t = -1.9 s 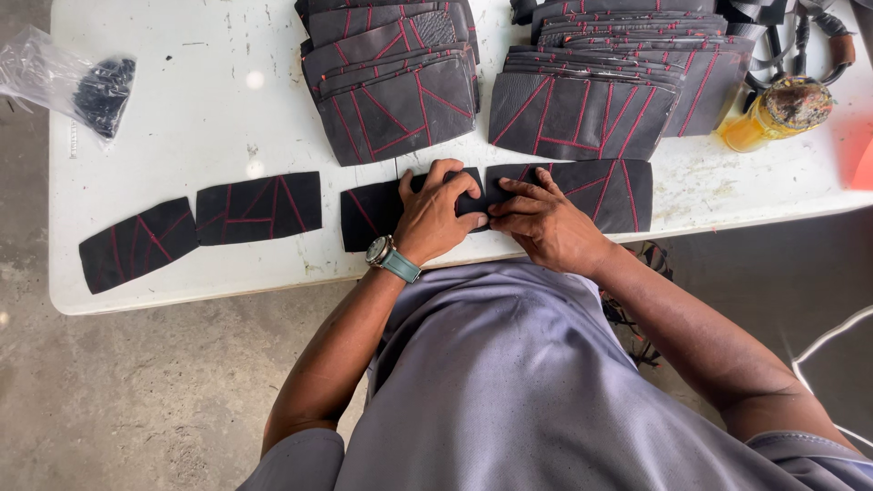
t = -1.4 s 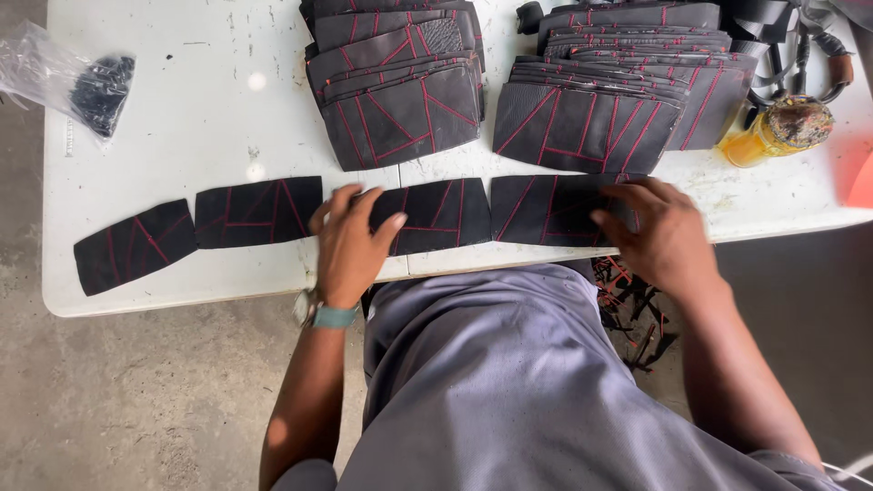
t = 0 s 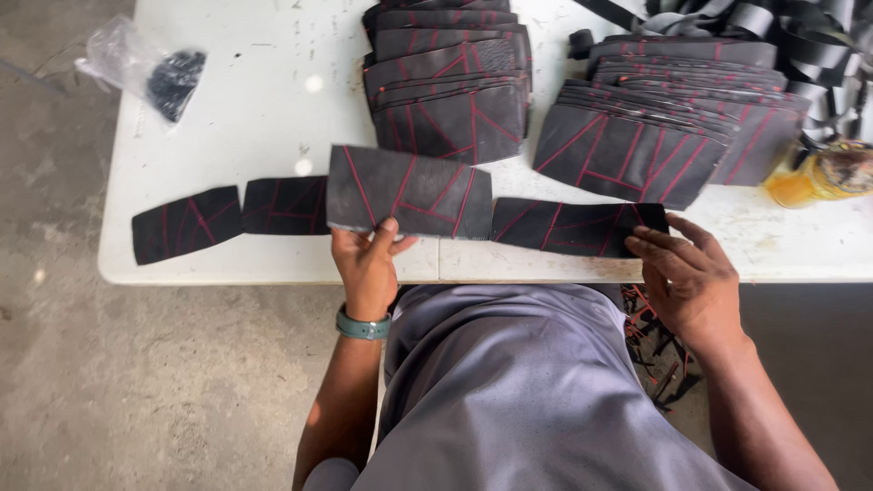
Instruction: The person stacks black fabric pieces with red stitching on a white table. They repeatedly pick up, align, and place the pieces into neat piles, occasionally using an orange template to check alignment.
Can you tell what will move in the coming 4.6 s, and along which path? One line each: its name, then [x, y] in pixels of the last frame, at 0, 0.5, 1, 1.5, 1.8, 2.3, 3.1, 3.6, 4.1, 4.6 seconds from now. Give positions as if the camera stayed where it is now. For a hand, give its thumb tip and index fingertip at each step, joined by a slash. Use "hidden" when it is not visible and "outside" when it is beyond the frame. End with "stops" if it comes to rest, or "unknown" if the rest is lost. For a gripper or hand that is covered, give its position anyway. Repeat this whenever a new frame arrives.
black panel with red stitching: [409, 194] [112, 179] [182, 211] stops
black panel with red stitching: [580, 228] [302, 171] [297, 201] stops
black panel with red stitching: [449, 127] [449, 127] [449, 127] [447, 115] [465, 206] [472, 236] [470, 237] [477, 229] stops
left hand: [390, 220]/[365, 197] [111, 213]/[68, 202] [381, 193]/[362, 152] [448, 156]/[455, 123] [465, 233]/[460, 230] [469, 284]/[481, 219] [461, 284]/[488, 225] [460, 276]/[497, 223] stops
right hand: [641, 255]/[626, 236] [389, 215]/[362, 193] [539, 215]/[552, 189] [595, 193]/[590, 141] [577, 204]/[576, 174] [512, 307]/[488, 263] [512, 302]/[478, 265] [515, 291]/[479, 263] [517, 286]/[484, 253] [521, 290]/[483, 254]

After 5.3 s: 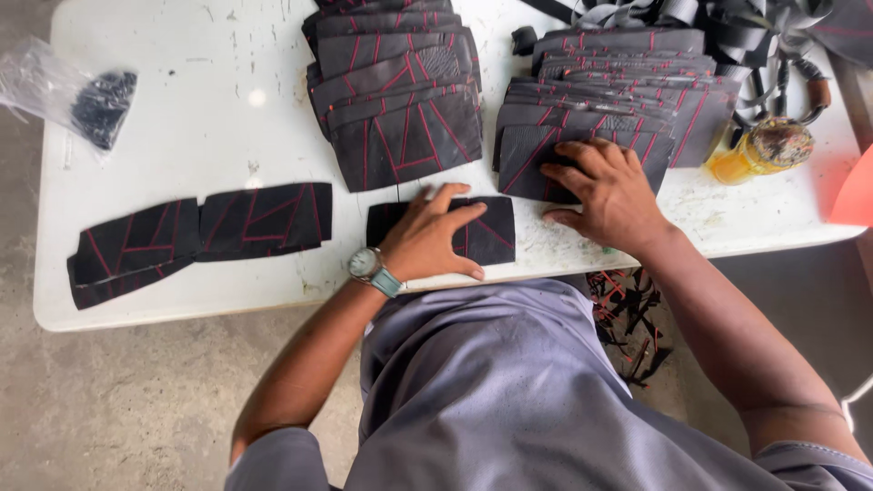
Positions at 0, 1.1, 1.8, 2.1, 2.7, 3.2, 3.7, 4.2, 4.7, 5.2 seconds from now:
black panel with red stitching: [441, 233] [415, 222] [408, 221] [408, 221] [408, 221] [410, 222] [410, 218] [413, 226] [411, 225] [287, 185]
black panel with red stitching: [584, 165] [590, 132] [577, 233] [573, 230] [569, 222] [566, 222] [565, 221] [568, 234] [563, 227] [473, 180]
left hand: [477, 279]/[482, 208] [444, 224]/[442, 218] [455, 255]/[449, 242] [467, 254]/[467, 222] [469, 255]/[469, 208] [471, 256]/[470, 208] [480, 248]/[481, 191] [464, 259]/[462, 189] [428, 270]/[429, 207] [299, 250]/[275, 156]
right hand: [551, 218]/[548, 172] [564, 176]/[528, 129] [558, 284]/[536, 245] [529, 267]/[515, 236] [517, 263]/[500, 241] [512, 266]/[494, 242] [509, 260]/[495, 245] [521, 277]/[506, 213] [583, 275]/[567, 211] [518, 239]/[497, 151]

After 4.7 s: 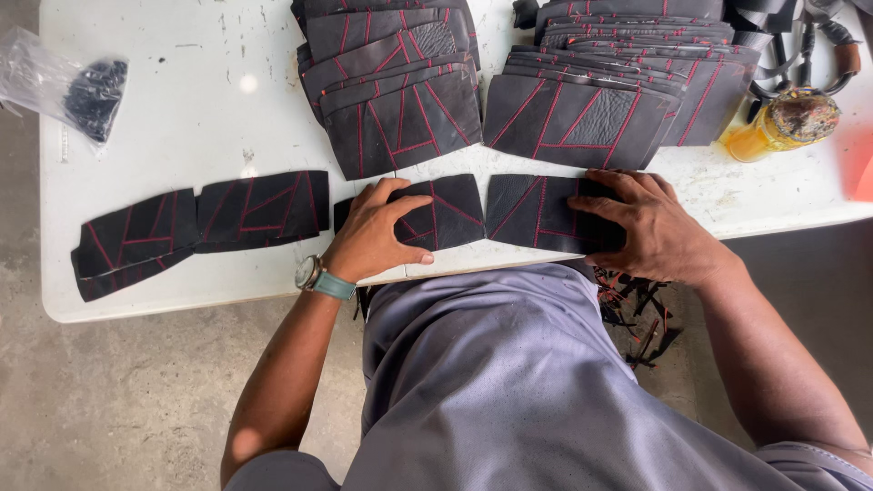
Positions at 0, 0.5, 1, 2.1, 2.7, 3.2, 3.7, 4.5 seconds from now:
black panel with red stitching: [409, 217] [276, 183] [129, 227] stops
black panel with red stitching: [566, 214] [469, 171] [253, 213] stops
black panel with red stitching: [402, 127] [402, 127] [402, 127] [317, 76] [442, 227] [418, 214] stops
black panel with red stitching: [576, 123] [576, 123] [576, 123] [647, 36] [586, 198] [592, 199] [574, 204] [572, 201]
left hand: [428, 263]/[427, 198] [293, 249]/[262, 154] [228, 211]/[181, 158] [274, 86]/[272, 81] [470, 260]/[467, 211] [471, 247]/[465, 203] [473, 244]/[477, 197] [487, 236]/[488, 187]
right hand: [588, 264]/[570, 198] [515, 233]/[490, 142] [440, 222]/[412, 170] [729, 31]/outside [561, 250]/[551, 205] [545, 244]/[528, 216] [530, 250]/[506, 231] [525, 249]/[507, 235]

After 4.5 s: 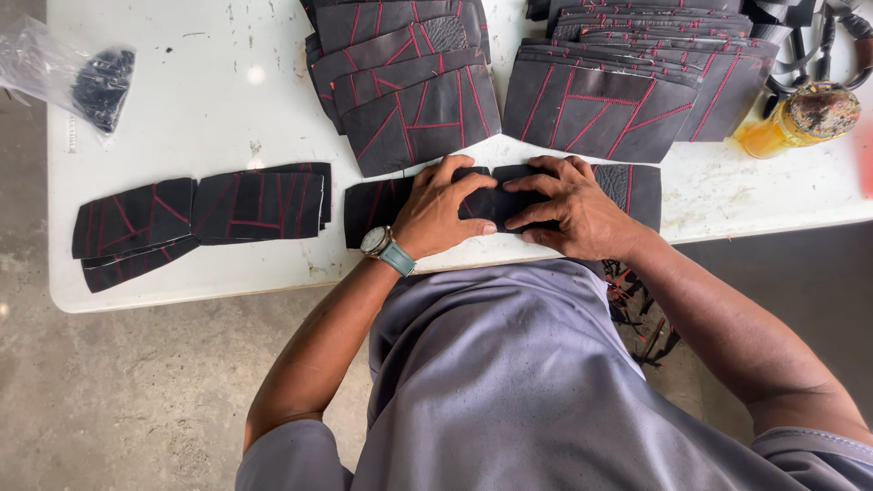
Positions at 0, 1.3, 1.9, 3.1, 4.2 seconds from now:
left hand: [492, 235]/[493, 186] [447, 215]/[453, 191] [447, 213]/[455, 188] [466, 240]/[469, 216] [484, 220]/[482, 187]
right hand: [530, 248]/[512, 234] [473, 220]/[468, 221] [468, 230]/[465, 230] [529, 237]/[522, 198] [521, 252]/[499, 238]

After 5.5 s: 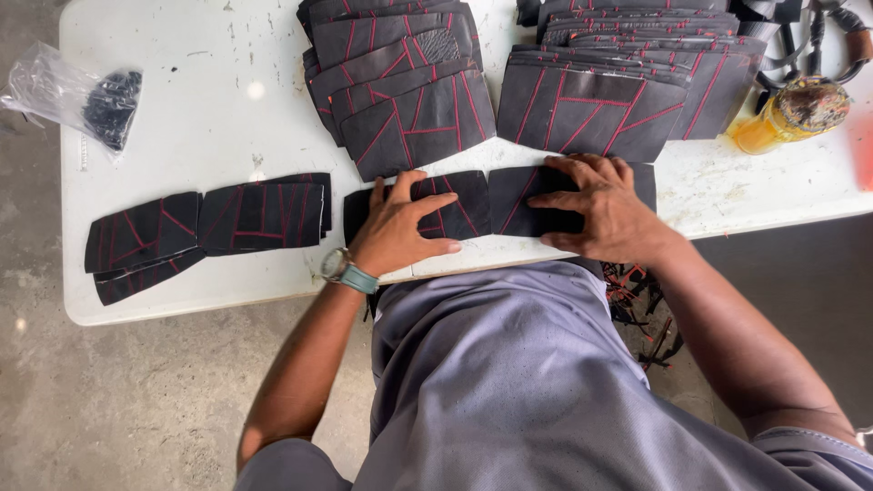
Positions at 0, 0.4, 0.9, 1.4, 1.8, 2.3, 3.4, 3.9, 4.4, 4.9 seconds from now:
black panel with red stitching: [416, 210] [419, 211] [353, 193] [151, 224] stops
black panel with red stitching: [572, 200] [573, 206] [497, 178] [278, 202] stops
black panel with red stitching: [417, 125] [417, 125] [417, 125] [417, 125] [408, 119] [390, 85] [413, 202] stops
black panel with red stitching: [589, 113] [589, 113] [589, 113] [589, 113] [574, 99] [587, 55] [587, 188] [575, 187] stops
small black fabric scrap: hidden hidden hidden hidden hidden [659, 151] hidden hidden [659, 197] [657, 196]
left hand: [455, 254]/[452, 200] [467, 261]/[461, 182] [343, 257]/[331, 171] [260, 220]/[216, 162] [434, 162]/[431, 112] [343, 57]/[345, 48] [468, 233]/[471, 182] [474, 233]/[486, 203] [476, 235]/[485, 205] [474, 231]/[485, 223]
right hand: [549, 242]/[534, 209] [553, 256]/[537, 192] [513, 240]/[480, 142] [475, 187]/[455, 122] [556, 154]/[541, 95] [660, 38]/[648, 20] [537, 234]/[509, 202] [527, 235]/[493, 205] [520, 233]/[501, 215] [515, 231]/[500, 221]

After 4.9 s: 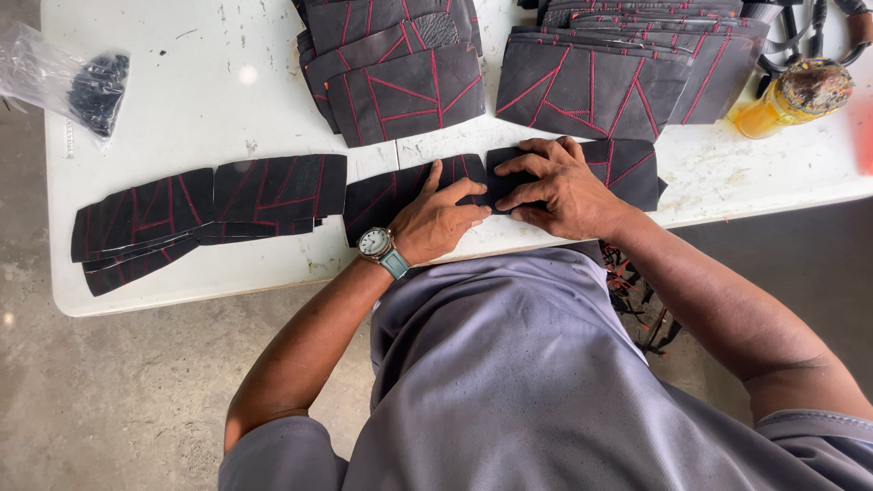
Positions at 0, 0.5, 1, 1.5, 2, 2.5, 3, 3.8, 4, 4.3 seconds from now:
black panel with red stitching: [416, 198] [417, 197] [417, 194] [420, 193] [416, 188] [415, 191] [417, 210] [216, 150] [300, 129] [163, 140]
black panel with red stitching: [573, 177] [580, 178] [576, 176] [576, 176] [573, 177] [572, 172] [566, 195] [412, 116] [524, 102] [371, 114]
small black fabric scrap: [660, 188] [670, 191] [666, 191] [691, 180] [716, 169] stops
left hand: [474, 223]/[485, 215] [481, 219]/[493, 208] [477, 211]/[493, 203] [477, 218]/[481, 172] [464, 224]/[465, 172] [471, 215]/[483, 210] [422, 261]/[432, 186] [233, 243]/[166, 104] [288, 230]/[243, 85] [177, 231]/[107, 88]
right hand: [516, 223]/[502, 213] [539, 225]/[531, 183] [675, 184]/[693, 148] [660, 170]/[668, 147] [544, 219]/[536, 177] [527, 220]/[505, 210] [571, 241]/[549, 162] [448, 207]/[391, 69] [537, 203]/[515, 17] [413, 205]/[346, 45]

